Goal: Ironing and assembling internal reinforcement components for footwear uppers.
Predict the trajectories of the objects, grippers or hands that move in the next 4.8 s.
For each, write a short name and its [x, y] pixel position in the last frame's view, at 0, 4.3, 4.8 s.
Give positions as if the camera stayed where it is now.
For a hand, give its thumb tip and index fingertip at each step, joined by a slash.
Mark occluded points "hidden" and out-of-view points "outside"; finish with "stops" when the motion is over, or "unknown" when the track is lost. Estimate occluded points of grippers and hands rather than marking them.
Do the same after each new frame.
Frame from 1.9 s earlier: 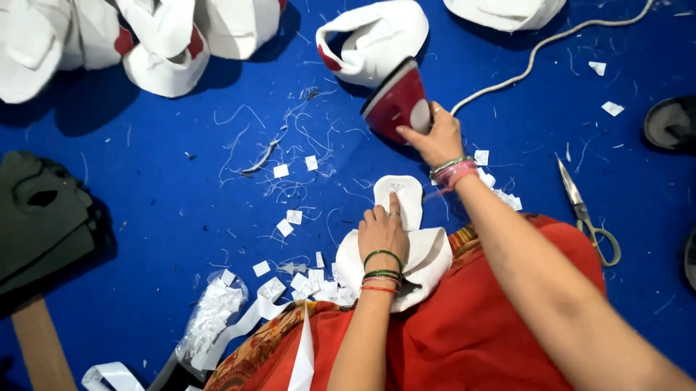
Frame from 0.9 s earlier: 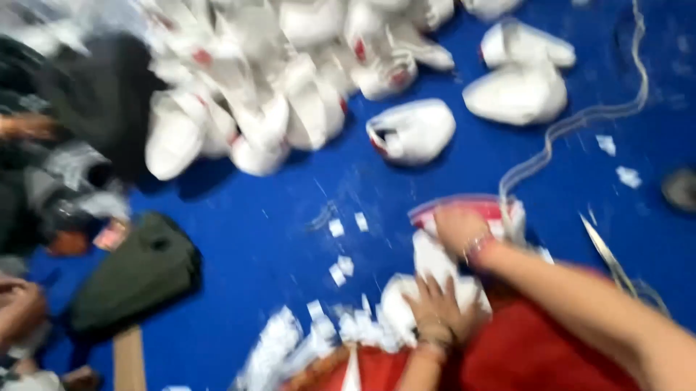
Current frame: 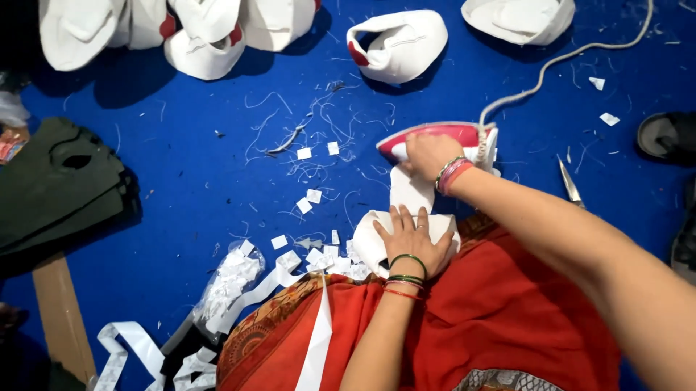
red and white electric iron: [440, 147] [482, 116] [482, 116]
right hand: [400, 164]/[421, 146] outside outside

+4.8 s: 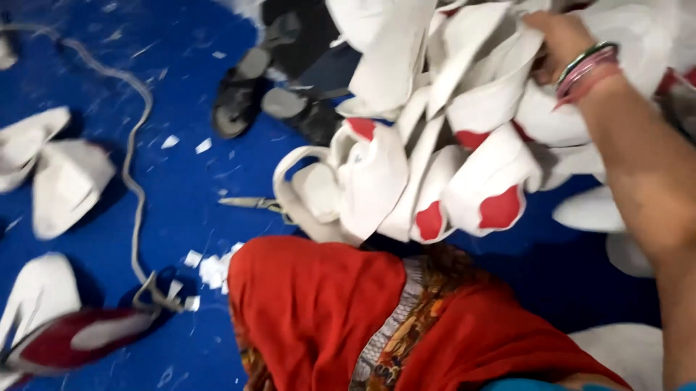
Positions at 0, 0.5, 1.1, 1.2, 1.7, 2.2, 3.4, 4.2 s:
white shoe upper: [310, 193] [310, 193] [310, 193] [310, 193] [310, 193] [263, 184] outside outside
bunch of white uppers with red heel patches: [468, 136] [444, 175] [432, 155] stops
right hand: [528, 17]/[520, 29] [411, 124]/[400, 118] [336, 332]/[333, 331] [286, 287]/[286, 283] [264, 223]/[263, 203] [267, 137]/[239, 140] outside outside

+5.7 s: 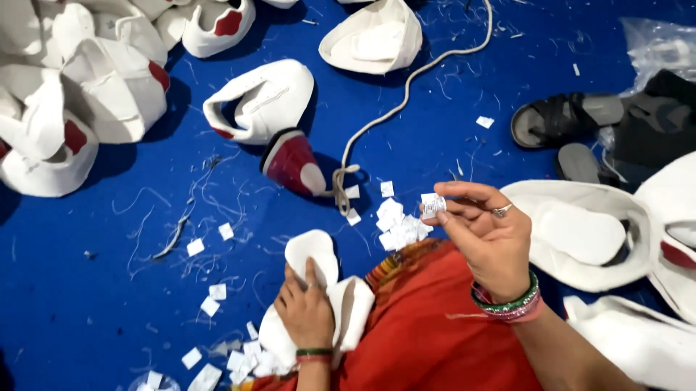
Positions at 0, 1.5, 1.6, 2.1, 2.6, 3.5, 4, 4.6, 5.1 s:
red and white electric iron: [294, 163] [294, 163] [294, 163] [294, 163] [288, 172] [320, 210] [325, 228] [308, 232] [300, 212]
white shoe upper: [319, 304] [301, 315] [301, 316] [298, 315] [301, 317] [309, 316] [291, 335] [296, 330] [296, 327]
small white printed label: [433, 205] [303, 248] [303, 247] [303, 250] [305, 248] hidden hidden hidden hidden
left hand: [318, 289]/[307, 259] [313, 279]/[300, 254] [313, 280]/[301, 254] [314, 281]/[302, 254] [314, 282]/[301, 252] [313, 274]/[301, 249] [349, 291]/[325, 275] [364, 304]/[327, 275] [364, 303]/[326, 274]
right hand: [448, 215]/[450, 188] [308, 238]/[301, 225] [310, 236]/[302, 224] [309, 238]/[302, 227] [300, 190]/[314, 167] [296, 238]/[302, 207] [300, 251]/[304, 222] [284, 253]/[291, 225] [282, 243]/[286, 212]

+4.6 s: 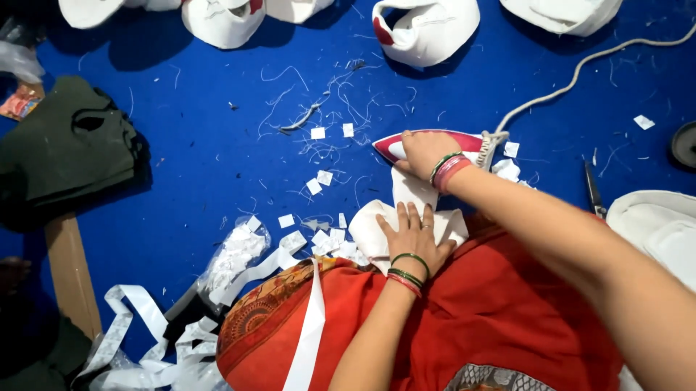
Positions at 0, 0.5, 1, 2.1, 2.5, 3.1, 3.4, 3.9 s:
red and white electric iron: [435, 150] [442, 124] [428, 129] [430, 87] stops
white shoe upper: [409, 223] [409, 221] [411, 219] [410, 206] [434, 212] outside outside hidden
white shoe upper: [655, 234] [655, 234] [655, 234] [655, 234] [655, 234] [655, 234] [655, 234] outside
left hand: [454, 239]/[425, 201] [456, 238]/[426, 199] [457, 235]/[427, 198] [452, 230]/[425, 197] [361, 184]/[362, 161] [336, 192]/[329, 177] [360, 195]/[356, 178] [411, 226]/[410, 202]
right hand: [397, 163]/[412, 141] [403, 152]/[416, 126] [392, 138]/[409, 116] [409, 175]/[414, 152] [454, 186]/[467, 177] [602, 204]/[613, 174] [643, 259]/[649, 258] outside

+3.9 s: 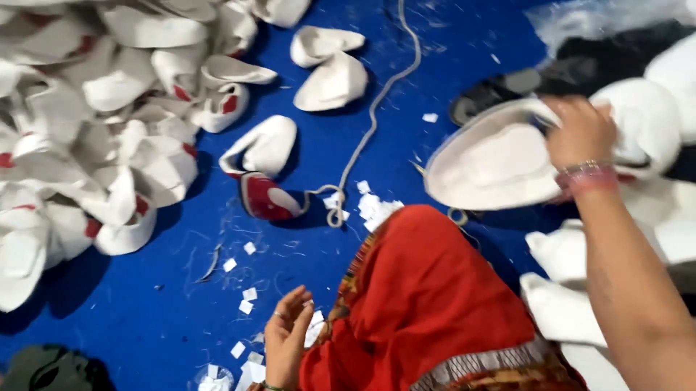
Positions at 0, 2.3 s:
white shoe upper: [502, 157] [500, 107]
left hand: [310, 307]/[304, 288] [358, 276]/[362, 245]
right hand: [556, 130]/[547, 110] [592, 119]/[561, 123]

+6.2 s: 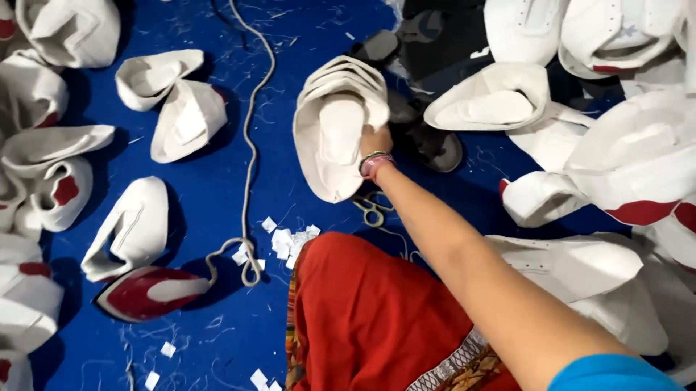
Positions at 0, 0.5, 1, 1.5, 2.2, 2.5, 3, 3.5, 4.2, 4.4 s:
white shoe upper: [489, 98] [510, 87] [254, 269] [253, 386] [276, 356] [275, 352] [292, 346] stops
small white printed label: hidden hidden hidden [250, 249] [282, 218] [289, 212] [238, 265] [239, 332] [248, 318] [250, 318]
right hand: [369, 124]/[373, 124] [510, 103]/[514, 105] [312, 236]/[289, 233] [264, 348]/[254, 336] [284, 246]/[283, 238] [283, 218]/[293, 205] [230, 277]/[222, 266] [228, 347]/[213, 325] [248, 311]/[245, 310] [250, 312]/[247, 311]

